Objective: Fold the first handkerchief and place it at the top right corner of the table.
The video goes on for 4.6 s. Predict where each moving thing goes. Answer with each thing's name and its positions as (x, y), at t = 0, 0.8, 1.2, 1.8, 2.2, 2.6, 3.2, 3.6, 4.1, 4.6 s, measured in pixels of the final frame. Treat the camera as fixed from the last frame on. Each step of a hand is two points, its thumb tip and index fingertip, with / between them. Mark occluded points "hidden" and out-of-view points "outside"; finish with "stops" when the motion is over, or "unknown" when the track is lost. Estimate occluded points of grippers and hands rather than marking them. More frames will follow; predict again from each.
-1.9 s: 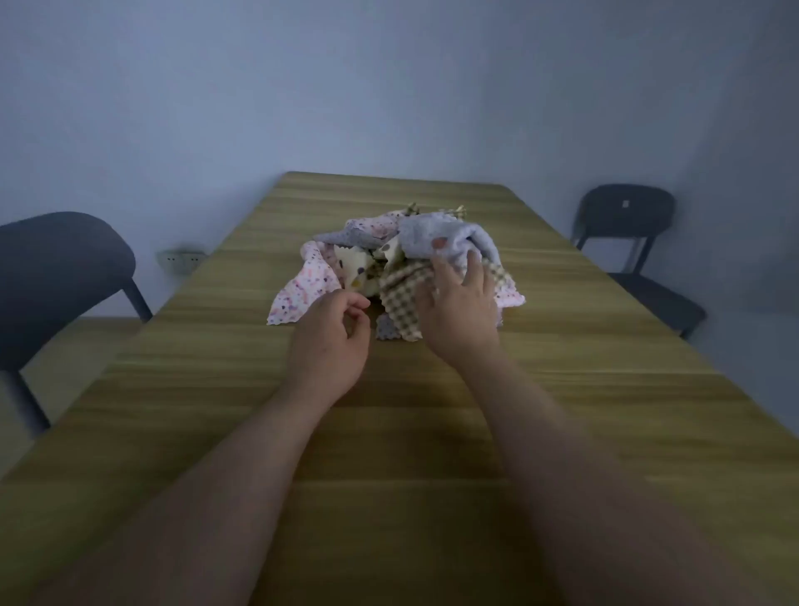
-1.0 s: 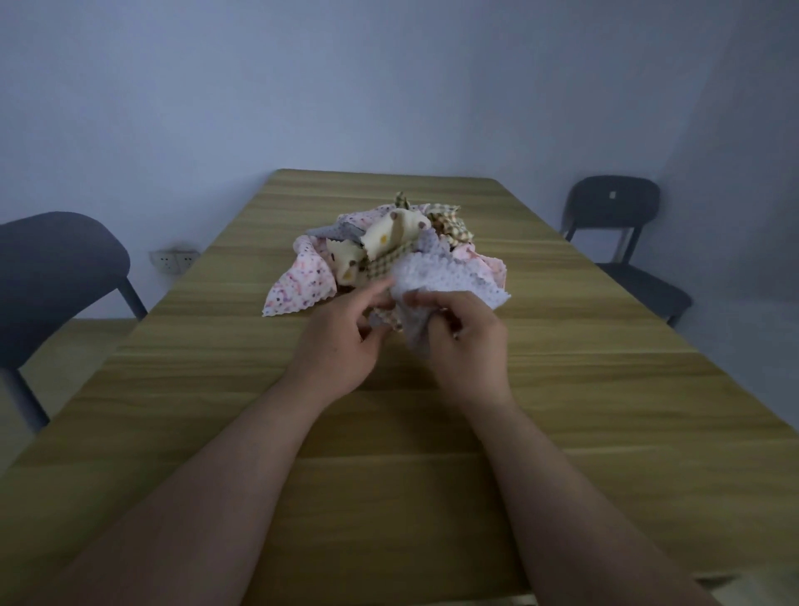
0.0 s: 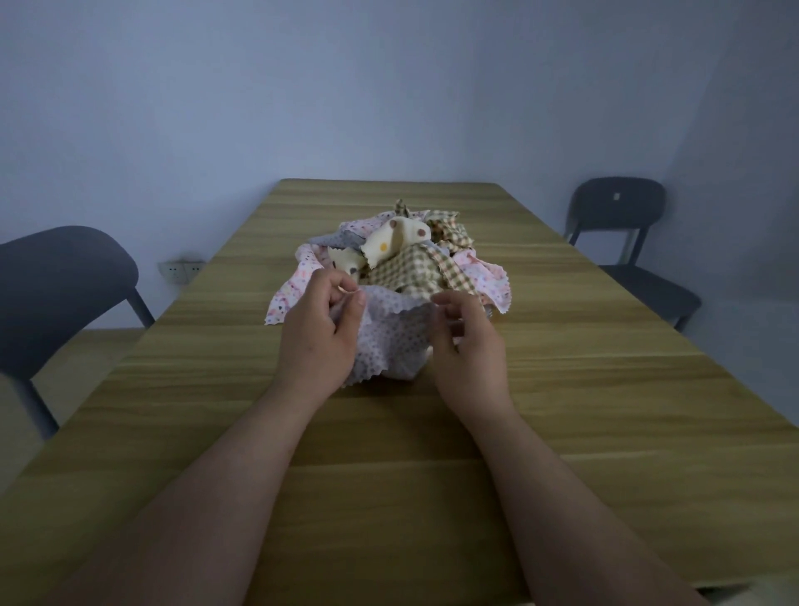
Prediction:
lavender floral handkerchief: (392, 332) (382, 319) (403, 315) (415, 329) (405, 332) (403, 410) (400, 475) (392, 431) stops
left hand: (364, 292)/(357, 293) (352, 262)/(350, 264) (312, 232)/(317, 224) (242, 202)/(275, 235) (249, 184)/(274, 230) (263, 361)/(285, 376) (288, 426)/(299, 439) (289, 389)/(297, 394) (304, 414)/(315, 379) (293, 400)/(289, 367)
right hand: (438, 315)/(435, 297) (440, 309)/(430, 303) (499, 243)/(487, 243) (558, 210)/(553, 260) (545, 197)/(533, 252) (513, 372)/(505, 386) (519, 444)/(517, 448) (484, 395)/(481, 391) (481, 402)/(480, 389) (487, 401)/(495, 351)

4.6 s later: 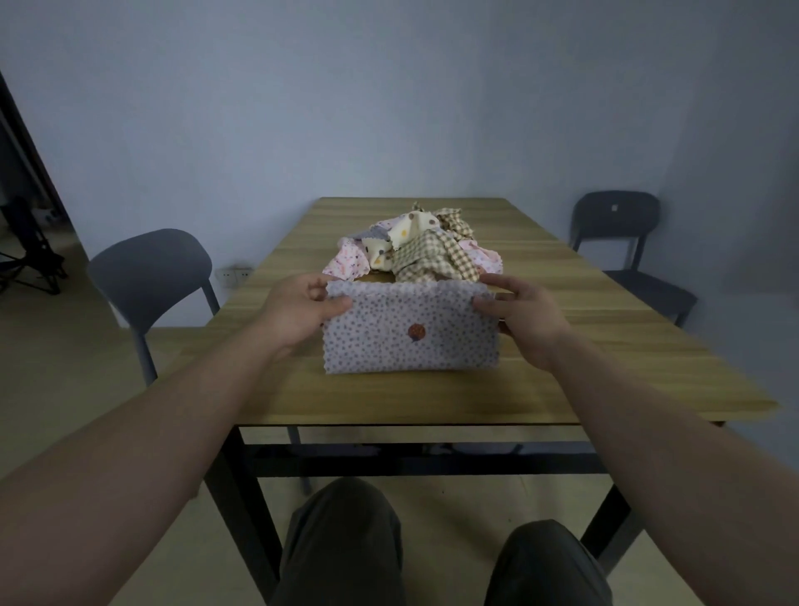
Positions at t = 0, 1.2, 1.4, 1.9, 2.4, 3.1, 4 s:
lavender floral handkerchief: (411, 327) (408, 318) (408, 321) (401, 330) (434, 324) (418, 292) (409, 292)
left hand: (350, 303)/(346, 288) (341, 281)/(342, 289) (342, 282)/(345, 283) (345, 282)/(347, 277) (424, 239)/(432, 236) (385, 223)/(389, 218) (401, 220)/(405, 220)
right hand: (468, 303)/(477, 282) (474, 288)/(476, 296) (477, 283)/(487, 290) (470, 331)/(473, 316) (423, 302)/(434, 257) (455, 282)/(442, 269) (456, 272)/(444, 266)

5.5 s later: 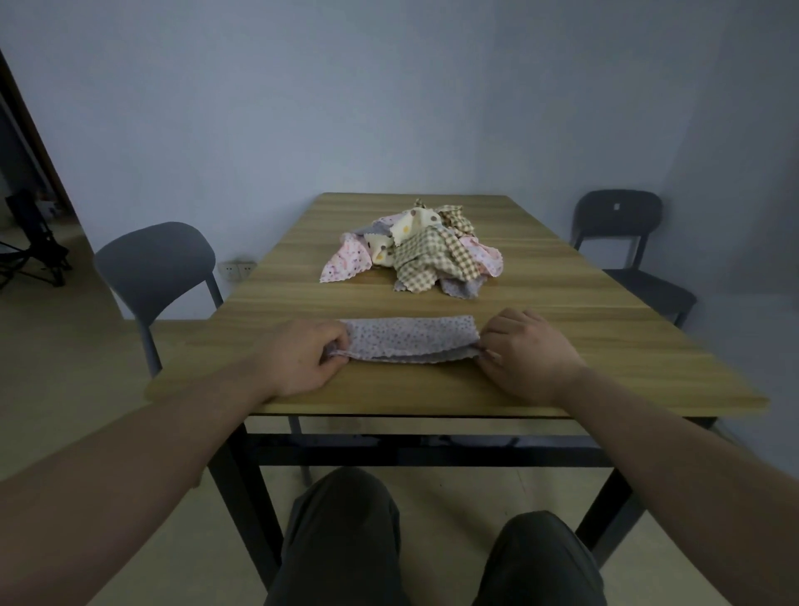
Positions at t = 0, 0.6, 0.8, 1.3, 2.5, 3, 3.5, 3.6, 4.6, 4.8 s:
lavender floral handkerchief: (409, 339) (417, 347) (420, 347) (416, 348) (409, 348) (435, 341) (436, 340) (440, 339) (360, 354) (349, 354)
left hand: (344, 360)/(342, 355) (377, 363)/(365, 349) (381, 371)/(376, 369) (377, 370)/(372, 371) (373, 340)/(360, 317) (433, 346)/(415, 316) (437, 349)/(416, 319) (441, 350)/(419, 319) (317, 327)/(325, 319) (329, 329)/(331, 321)
right hand: (475, 351)/(482, 356) (488, 354)/(477, 348) (493, 337)/(481, 335) (497, 370)/(480, 367) (457, 334)/(463, 320) (471, 340)/(488, 337) (477, 311)/(484, 299) (482, 310)/(489, 297) (368, 324)/(369, 307) (357, 332)/(360, 313)

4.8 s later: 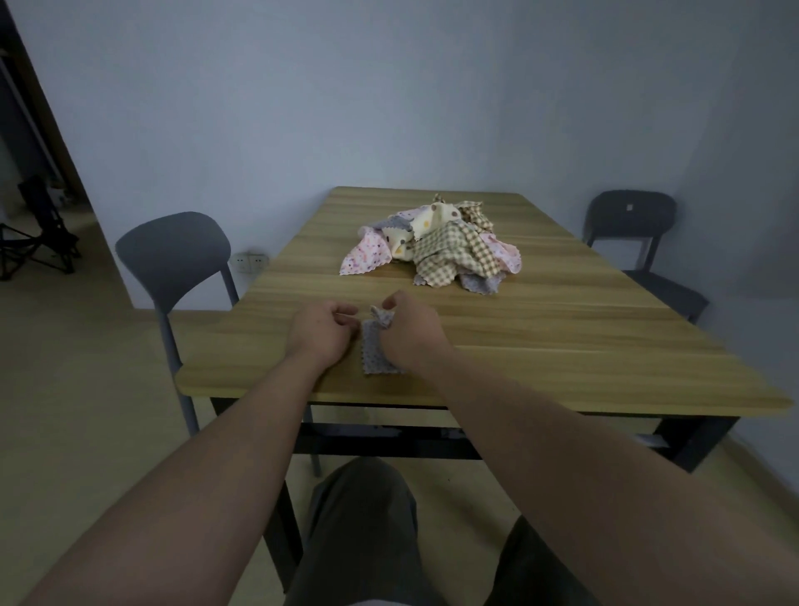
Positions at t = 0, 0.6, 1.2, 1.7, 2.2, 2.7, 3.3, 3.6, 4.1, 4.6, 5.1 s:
lavender floral handkerchief: (376, 345) (376, 350) (407, 353) (407, 345) (410, 344) (520, 231) outside outside (734, 133) (635, 131) (549, 146)
left hand: (354, 320)/(355, 312) (368, 316)/(362, 313) (407, 323)/(409, 300) (395, 318)/(387, 304) (404, 323)/(410, 318) (509, 209)/(512, 206) outside outside (726, 127)/(717, 111) (622, 131)/(628, 111) (541, 144)/(542, 133)
right hand: (385, 324)/(386, 305) (385, 313)/(379, 301) (414, 325)/(411, 308) (428, 334)/(430, 317) (435, 307)/(435, 308) (545, 217)/(541, 217) outside outside (766, 130)/(733, 127) (656, 133)/(639, 130) (563, 151)/(562, 148)

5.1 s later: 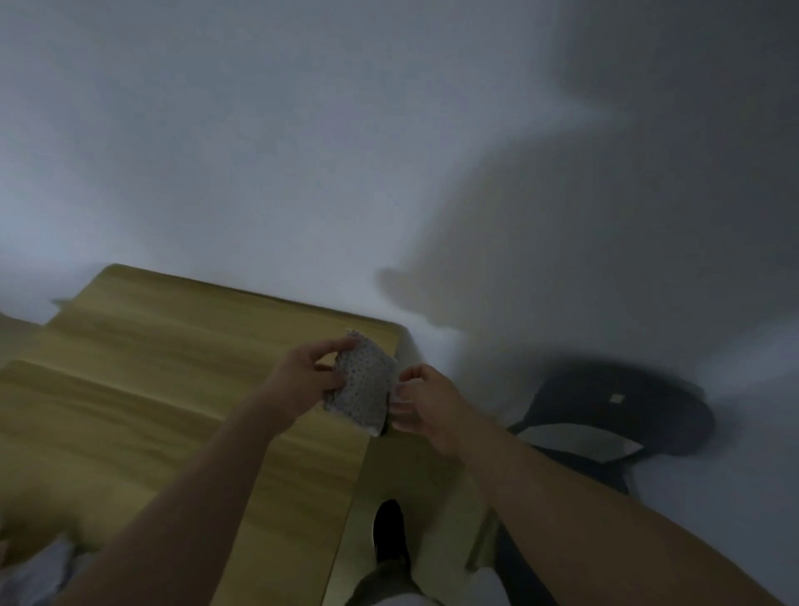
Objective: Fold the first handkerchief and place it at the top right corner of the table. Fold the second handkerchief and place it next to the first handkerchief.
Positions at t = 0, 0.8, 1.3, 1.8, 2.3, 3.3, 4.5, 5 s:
lavender floral handkerchief: (361, 382) (361, 343) stops
left hand: (339, 381)/(355, 343) (335, 339)/(351, 321) (331, 340)/(345, 321) (324, 344)/(337, 318) (305, 387)/(313, 369) outside unknown
right hand: (398, 396)/(398, 386) (381, 351)/(375, 333) (360, 348)/(377, 329) (371, 353)/(380, 326) (353, 361)/(353, 355) outside unknown

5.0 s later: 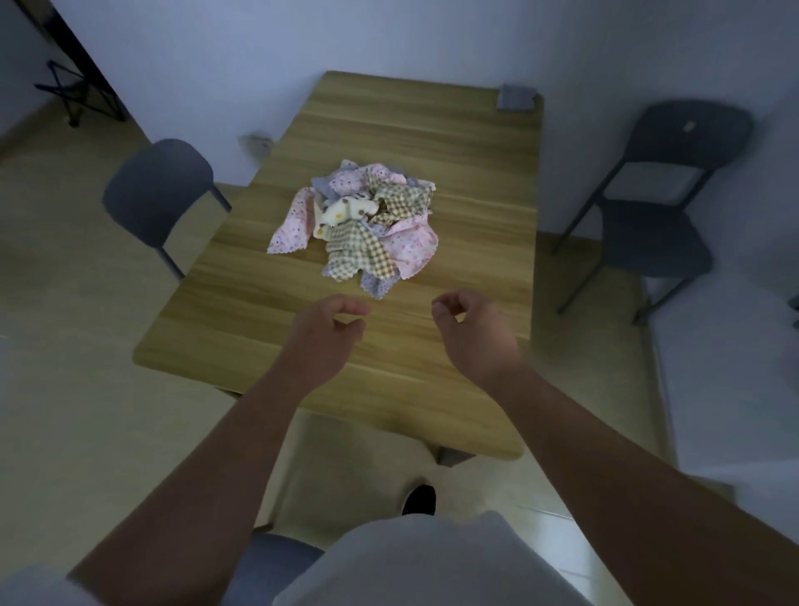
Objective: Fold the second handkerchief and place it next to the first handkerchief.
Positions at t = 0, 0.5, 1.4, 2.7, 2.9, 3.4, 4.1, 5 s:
pink floral handkerchief: (293, 224) (293, 224) (293, 224) (295, 347) (298, 334) (296, 331) (319, 334) (331, 326)
left hand: (361, 323)/(369, 315) (321, 312)/(331, 305) (300, 278)/(303, 262) (242, 367)/(239, 355) (235, 364)/(235, 340) (195, 336)/(195, 332) (230, 305)/(230, 293) (258, 341)/(259, 338)
right hand: (437, 302)/(435, 307) (393, 308)/(391, 311) (322, 282)/(322, 282) (255, 375)/(261, 367) (276, 369)/(277, 363) (268, 358)/(277, 356) (326, 338)/(327, 356) (352, 358)/(344, 351)

